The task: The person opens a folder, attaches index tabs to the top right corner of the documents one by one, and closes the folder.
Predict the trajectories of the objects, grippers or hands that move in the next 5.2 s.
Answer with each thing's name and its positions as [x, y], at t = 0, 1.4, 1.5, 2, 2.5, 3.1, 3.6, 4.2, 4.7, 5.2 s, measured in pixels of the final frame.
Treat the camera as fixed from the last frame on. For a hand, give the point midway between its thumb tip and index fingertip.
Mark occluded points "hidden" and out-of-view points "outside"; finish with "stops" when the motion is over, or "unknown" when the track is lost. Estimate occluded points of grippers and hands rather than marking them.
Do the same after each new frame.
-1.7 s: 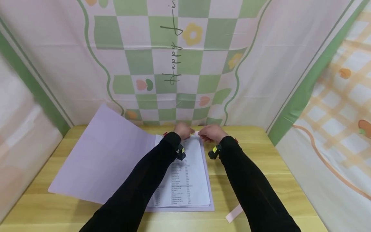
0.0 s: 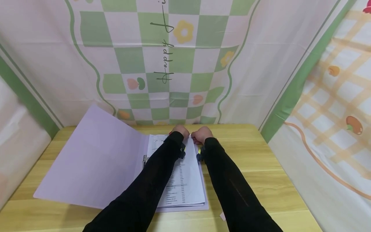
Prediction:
left hand: [191, 136] [189, 138] [189, 138] [190, 137] [184, 165] [178, 193] [177, 193] [198, 175] [202, 167] [200, 167]
right hand: [199, 138] [202, 138] [202, 137] [210, 132] [220, 144] [219, 168] [212, 180] [209, 183] [210, 176] [211, 178]

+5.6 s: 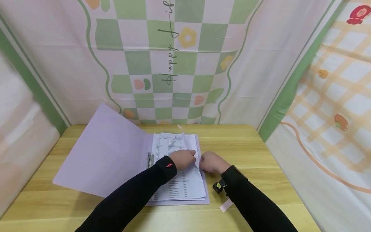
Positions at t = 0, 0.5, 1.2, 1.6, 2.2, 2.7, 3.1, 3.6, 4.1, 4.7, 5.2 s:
pink index tab: [181, 128] [184, 128] [187, 136] [177, 126] [154, 131] [138, 129] [132, 122] [124, 114] [116, 119] stops
printed white sheet: [176, 165] [176, 165] [175, 167] [173, 169] [170, 165] [150, 163] [138, 162] [140, 161] [136, 161] [135, 164] [134, 160]
left hand: [198, 163] [199, 161] [196, 160] [188, 163] [178, 163] [150, 159] [132, 157] [133, 159] [120, 163] [120, 174] [162, 204]
right hand: [209, 169] [201, 165] [199, 166] [198, 166] [198, 166] [199, 166] [199, 167] [199, 167] [199, 167] [199, 166] [191, 165]

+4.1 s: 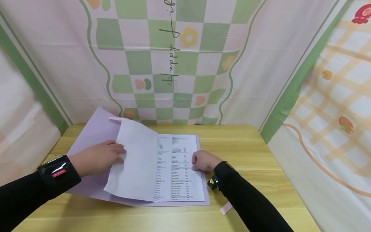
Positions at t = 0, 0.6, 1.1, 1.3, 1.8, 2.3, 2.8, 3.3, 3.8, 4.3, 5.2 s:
left hand: [120, 163] [119, 174] [162, 205] [160, 203] [157, 205] [157, 206] [160, 207] stops
right hand: [199, 168] [200, 167] [192, 166] [174, 176] [160, 186] [161, 184] [163, 170] [164, 158] [164, 147] [164, 142] [164, 136]

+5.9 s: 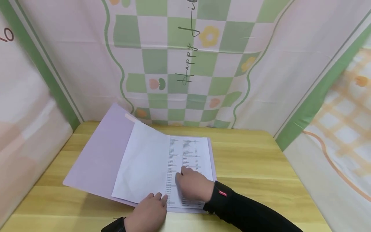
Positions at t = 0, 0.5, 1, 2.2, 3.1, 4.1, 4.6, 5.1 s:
pad of pink index tabs: [237, 221] [240, 220] [242, 219] [242, 199] [210, 180] [202, 189] [204, 192] [205, 195]
left hand: [170, 215] [169, 217] [171, 218] [180, 224] [205, 186] [203, 187] [206, 191] [209, 198]
right hand: [185, 182] [223, 213] [249, 224] [249, 201] [217, 180] [211, 196] [218, 199] [222, 201]

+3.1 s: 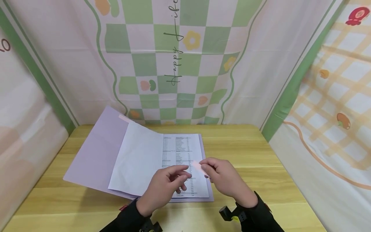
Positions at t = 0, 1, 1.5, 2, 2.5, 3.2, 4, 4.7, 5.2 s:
pad of pink index tabs: [199, 168] [192, 175] [194, 178] [195, 181] [196, 181] [196, 184] [189, 178] [216, 192] [235, 210]
pink index tab: hidden hidden hidden hidden [197, 180] [197, 180] [215, 167] [225, 161] [226, 161]
left hand: [195, 173] [193, 174] [196, 177] [199, 183] [198, 184] [198, 184] [194, 181] [218, 197] [235, 215]
right hand: [206, 168] [201, 181] [207, 183] [211, 185] [213, 184] [214, 184] [232, 172] [242, 167] [244, 166]

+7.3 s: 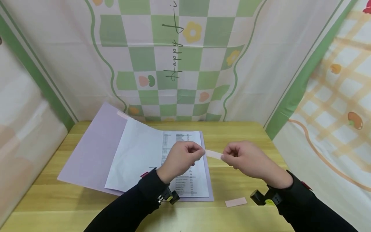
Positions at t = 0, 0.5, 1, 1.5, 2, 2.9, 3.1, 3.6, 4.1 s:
pink index tab: [214, 155] [210, 143] [206, 133] [204, 126] [200, 126] [197, 130] [198, 131] hidden hidden
left hand: [211, 154] [203, 145] [200, 137] [199, 130] [198, 129] [199, 132] stops
right hand: [230, 160] [225, 153] [210, 137] [210, 130] [206, 129] [205, 132] stops

